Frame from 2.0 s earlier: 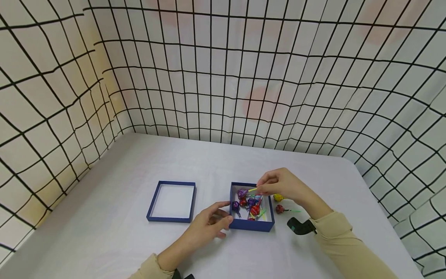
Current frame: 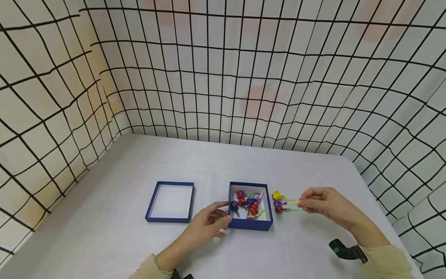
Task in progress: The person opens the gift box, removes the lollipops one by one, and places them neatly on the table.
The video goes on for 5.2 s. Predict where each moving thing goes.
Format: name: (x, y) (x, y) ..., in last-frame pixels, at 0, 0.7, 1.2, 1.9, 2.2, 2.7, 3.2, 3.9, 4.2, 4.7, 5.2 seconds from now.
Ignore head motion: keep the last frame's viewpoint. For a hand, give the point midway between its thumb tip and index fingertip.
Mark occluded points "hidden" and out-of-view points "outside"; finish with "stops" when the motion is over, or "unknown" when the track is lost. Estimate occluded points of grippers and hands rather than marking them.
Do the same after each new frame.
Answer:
purple lollipop with yellow stick: (279, 204) (283, 216) (281, 216) (282, 219) stops
right hand: (302, 201) (304, 212) (301, 216) (301, 218) (301, 218) (303, 218) (303, 217) (289, 197) (278, 190) (263, 193) (260, 197)

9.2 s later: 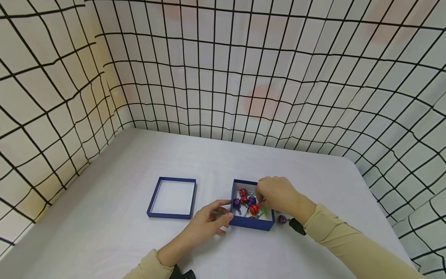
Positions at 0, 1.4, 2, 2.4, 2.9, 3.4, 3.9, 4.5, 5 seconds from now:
red lollipop with white stick: (255, 208) (259, 203) (260, 202) (267, 197) (285, 205) (288, 220) (287, 230) stops
right hand: (264, 203) (270, 195) (272, 194) (284, 192) (306, 200) (310, 216) (307, 225) (306, 230) (306, 230)

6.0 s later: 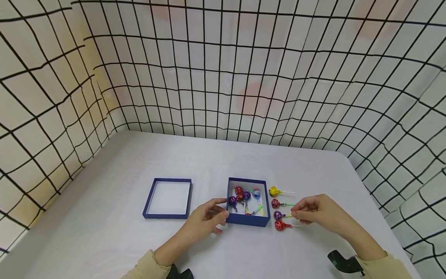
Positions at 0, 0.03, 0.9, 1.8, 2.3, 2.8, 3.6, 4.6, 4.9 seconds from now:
dark purple lollipop with white stick: (247, 197) (247, 197) (247, 197) (247, 197) (246, 196) (246, 196) (249, 192) (277, 191) (284, 204)
right hand: (295, 213) (293, 213) (261, 202) (247, 212) (246, 213) (252, 208) (264, 196) (300, 195) (308, 209)

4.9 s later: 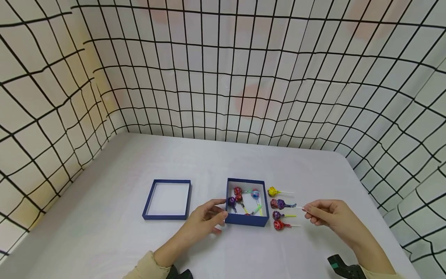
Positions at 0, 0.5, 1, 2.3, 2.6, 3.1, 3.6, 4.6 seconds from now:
dark purple lollipop with white stick: (283, 204) (288, 225) (287, 234) (283, 237) stops
right hand: (306, 208) (312, 226) (310, 233) (304, 236) (303, 235) (303, 235) (303, 234) (301, 214)

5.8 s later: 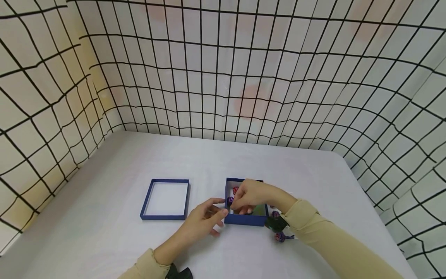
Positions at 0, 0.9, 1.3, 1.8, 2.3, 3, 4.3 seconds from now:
dark purple lollipop with white stick: (230, 201) (231, 199) (233, 198) (233, 199) (233, 198) (232, 195) (263, 183)
right hand: (236, 209) (237, 206) (243, 201) (245, 206) (245, 210) (249, 203) (279, 187)

